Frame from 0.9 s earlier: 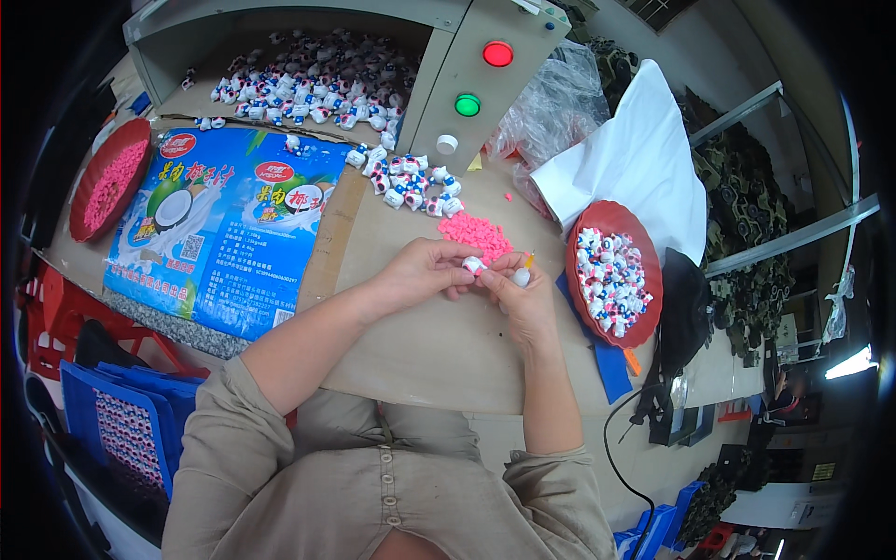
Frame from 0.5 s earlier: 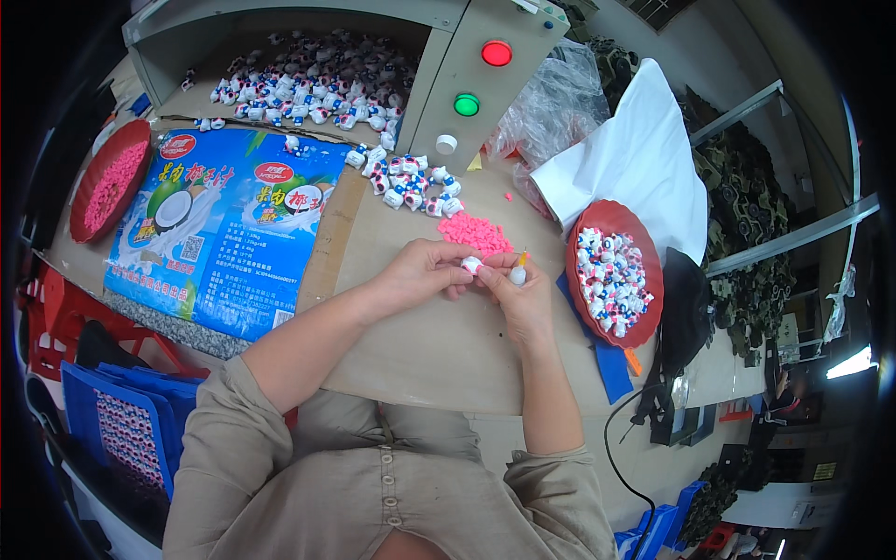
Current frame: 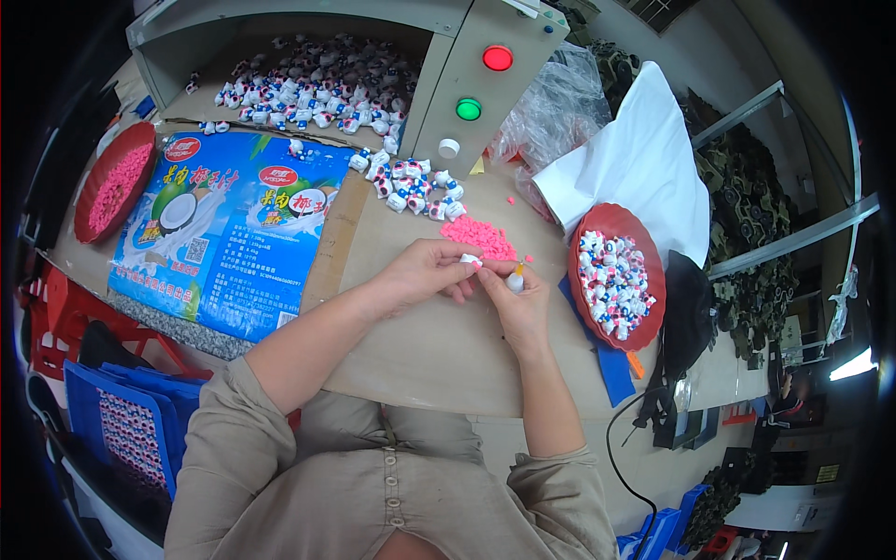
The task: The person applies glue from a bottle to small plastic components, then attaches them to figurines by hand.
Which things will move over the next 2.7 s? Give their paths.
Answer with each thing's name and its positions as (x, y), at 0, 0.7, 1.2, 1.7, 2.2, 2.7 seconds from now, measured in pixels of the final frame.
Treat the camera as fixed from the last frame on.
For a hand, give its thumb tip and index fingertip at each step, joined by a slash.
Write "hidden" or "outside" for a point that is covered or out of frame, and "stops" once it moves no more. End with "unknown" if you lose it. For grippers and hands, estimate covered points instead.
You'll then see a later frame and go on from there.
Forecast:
small glue bottle with yellow nozzle: (515, 280) (514, 276) (515, 264) (534, 255) (519, 268) (516, 268)
left hand: (475, 271)/(485, 259) (474, 260)/(480, 260) (411, 216)/(394, 188) (464, 267)/(465, 253) (464, 264)/(459, 244) (463, 268)/(460, 245)
right hand: (485, 272)/(485, 268) (487, 271)/(490, 263) (528, 251)/(513, 246) (551, 254)/(544, 244) (519, 268)/(522, 260) (515, 268)/(519, 259)

